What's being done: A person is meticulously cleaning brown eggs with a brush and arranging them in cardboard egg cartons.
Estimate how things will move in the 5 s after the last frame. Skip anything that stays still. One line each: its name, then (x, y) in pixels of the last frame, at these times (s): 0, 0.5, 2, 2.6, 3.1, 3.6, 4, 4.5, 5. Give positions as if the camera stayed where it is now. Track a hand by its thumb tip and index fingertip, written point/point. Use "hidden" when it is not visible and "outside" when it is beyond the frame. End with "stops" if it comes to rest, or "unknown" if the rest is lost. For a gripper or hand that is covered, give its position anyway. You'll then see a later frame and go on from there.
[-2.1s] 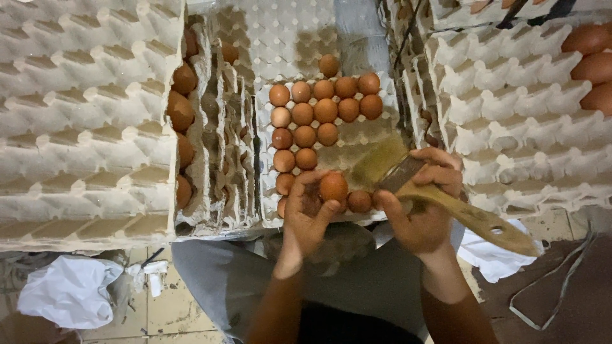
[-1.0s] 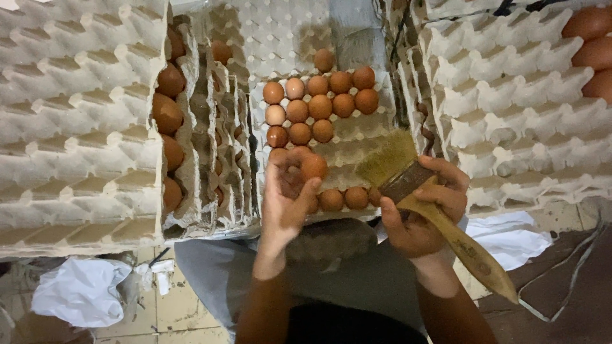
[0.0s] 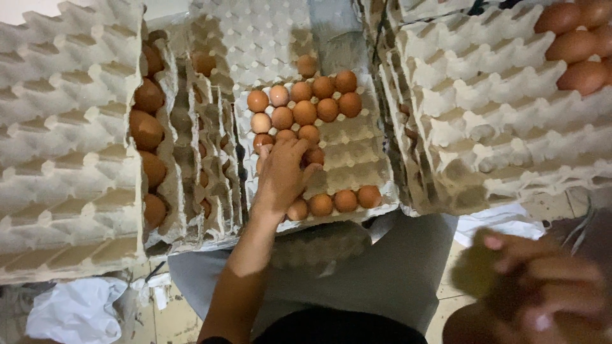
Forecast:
wooden-handled paintbrush: (492, 272) (590, 40) (389, 196) (367, 223) (381, 188) (347, 226) (340, 239) (344, 239) (358, 218)
brown egg: (314, 157) (313, 156) (301, 168) stops
brown egg: (582, 77) (577, 77) (288, 192) (299, 197) (299, 203) (295, 195) (292, 196) (295, 197) (305, 198)
left hand: (319, 169)/(312, 154) (319, 170)/(311, 151) (302, 205)/(282, 173) (310, 209)/(303, 182) (308, 212)/(300, 180) (285, 198)/(298, 174) (281, 191)/(301, 174) (288, 198)/(307, 183) (296, 202)/(312, 184)
right hand: (536, 298)/(528, 285) (567, 82)/(570, 80) (344, 220)/(373, 189) (319, 237)/(357, 205) (335, 195)/(370, 181) (311, 238)/(333, 215) (303, 240)/(323, 222) (309, 247)/(330, 227) (320, 229)/(345, 211)

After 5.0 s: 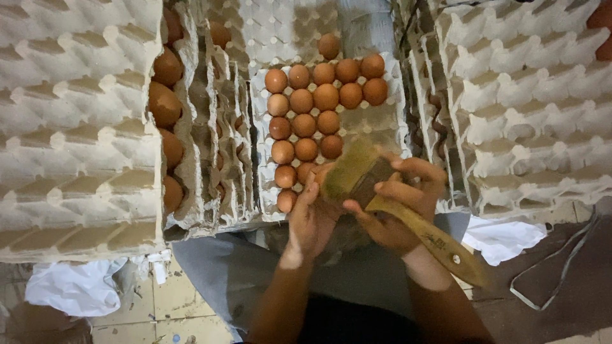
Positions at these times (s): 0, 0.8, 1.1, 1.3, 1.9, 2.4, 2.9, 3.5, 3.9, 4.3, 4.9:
wooden-handled paintbrush: (387, 201) (415, 182) (422, 170) (413, 195) (406, 193) (405, 183) (399, 200) (396, 187) (388, 194) (382, 200) (383, 202)
brown egg: (327, 178) (336, 186) (340, 189) (332, 180) (319, 174) (318, 172) (324, 181) (319, 186) (319, 178) stops
left hand: (315, 181)/(333, 163) (347, 197)/(341, 168) (348, 203)/(336, 170) (334, 193)/(324, 166) (320, 189)/(305, 158) (313, 182)/(308, 155) (315, 182)/(331, 159) (314, 184)/(323, 168) (309, 179)/(321, 158) (313, 183)/(323, 160) (309, 179)/(322, 161)
right hand: (344, 209)/(374, 192) (367, 193)/(408, 163) (375, 172)/(411, 152) (363, 209)/(400, 173) (368, 200)/(374, 178) (391, 180)/(391, 170) (354, 206)/(392, 186) (353, 194)/(386, 175) (347, 197)/(383, 188) (346, 198)/(377, 194) (343, 199)/(375, 197)

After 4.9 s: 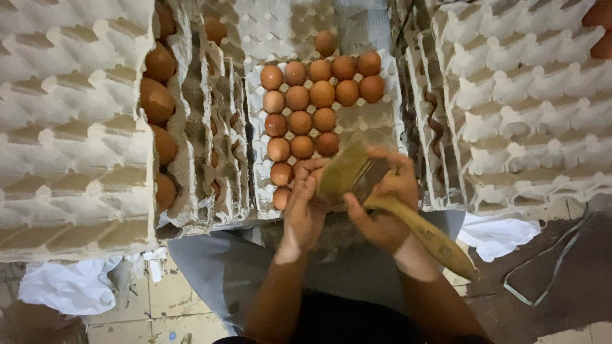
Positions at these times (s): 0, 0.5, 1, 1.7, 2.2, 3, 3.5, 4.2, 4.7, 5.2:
wooden-handled paintbrush: (384, 201) (395, 197) (398, 213) (421, 245) (411, 248) (399, 251) (386, 261) (390, 264) (383, 263) (424, 249)
brown egg: (320, 178) (329, 185) (333, 187) (324, 147) (356, 120) (361, 116) (355, 124) stops
brown egg: (602, 48) (602, 48) (602, 48) (602, 48) (602, 48) (602, 48) outside outside (534, 19) (323, 181)
left hand: (309, 178)/(322, 160) (323, 186)/(331, 165) (313, 178)/(338, 168) (332, 157)/(317, 130) (359, 133)/(352, 110) (359, 128)/(355, 106) outside outside (556, 52)/outside (316, 190)/(324, 162)
right hand: (344, 198)/(376, 196) (356, 191)/(390, 194) (361, 207)/(395, 208) (386, 240)/(419, 235) (376, 245)/(400, 238) (369, 250)/(389, 243) (363, 259)/(371, 257) (361, 261)/(369, 255) (358, 264)/(365, 257) (388, 252)/(416, 237)

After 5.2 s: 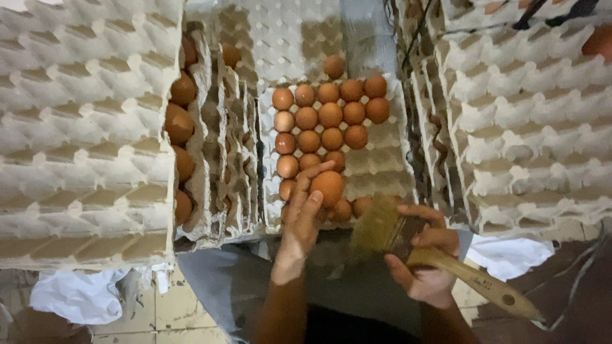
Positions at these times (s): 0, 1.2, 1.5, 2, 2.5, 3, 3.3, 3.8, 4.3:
wooden-handled paintbrush: (423, 254) (386, 234) (387, 221) (378, 237) (391, 216) (390, 226) (396, 215) (412, 226) (415, 201)
brown egg: (327, 188) (331, 188) (333, 187) (330, 184) (336, 193) (335, 188) (336, 192) (337, 192) (339, 199)
left hand: (318, 194)/(328, 169) (315, 185)/(331, 164) (322, 188)/(341, 168) (317, 183)/(340, 168) (321, 186)/(344, 174) (324, 189)/(344, 175) (326, 189)/(346, 178) (327, 201)/(337, 173) (344, 211)/(335, 178)
right hand: (388, 257)/(415, 242) (351, 230)/(379, 229) (351, 213)/(383, 211) (345, 228)/(370, 225) (358, 213)/(381, 220) (358, 218)/(383, 218) (363, 207)/(391, 209) (372, 222)/(403, 217) (373, 202)/(406, 197)

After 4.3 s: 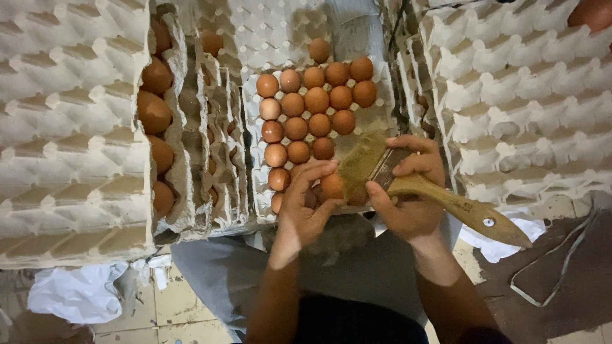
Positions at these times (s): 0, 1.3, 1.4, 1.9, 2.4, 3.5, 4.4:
wooden-handled paintbrush: (409, 183) (394, 203) (386, 209) (421, 193) (417, 208) hidden (369, 238)
brown egg: (334, 186) (328, 171) (328, 171) (309, 166) (327, 174) (335, 179) (337, 196)
brown egg: hidden hidden hidden hidden hidden outside (350, 217)
left hand: (339, 198)/(328, 165) (316, 173)/(333, 158) (318, 174)/(334, 159) (321, 180)/(303, 153) (332, 181)/(330, 170) (338, 187)/(340, 177) (352, 235)/(374, 209)
right hand: (367, 187)/(400, 180) (358, 197)/(388, 195) (354, 199)/(384, 199) (382, 178)/(420, 178) (381, 201)/(417, 200) outside (368, 254)/(374, 223)

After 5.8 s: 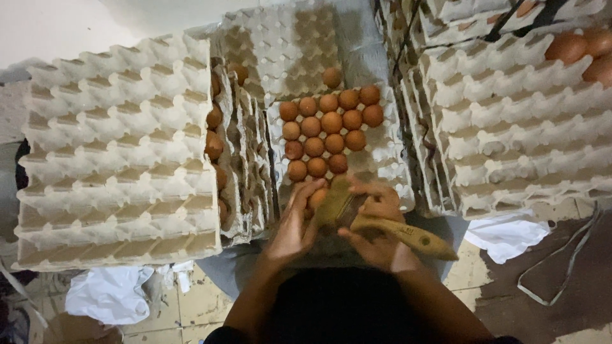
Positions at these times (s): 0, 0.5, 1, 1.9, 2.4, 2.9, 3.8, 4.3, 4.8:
wooden-handled paintbrush: (368, 221) (363, 220) (366, 209) (364, 221) (370, 210) (364, 234) (392, 230) (391, 215) (435, 204)
brown egg: (318, 200) (316, 204) (321, 194) (322, 193) (326, 195) (321, 190) (335, 200) (328, 192) (336, 187)
left hand: (319, 210)/(324, 180) (323, 217)/(327, 185) (312, 197)/(330, 184) (314, 191)/(335, 182) (318, 195)/(338, 183) (319, 191)/(341, 180) (345, 213)/(342, 185) (325, 196)/(339, 178) (335, 195)/(335, 169)
right hand: (341, 221)/(362, 225) (336, 222)/(355, 228) (340, 216)/(359, 223) (339, 222)/(355, 213) (344, 216)/(363, 213) (335, 228)/(351, 228) (362, 231)/(390, 224) (362, 218)/(391, 215) (394, 196)/(429, 197)

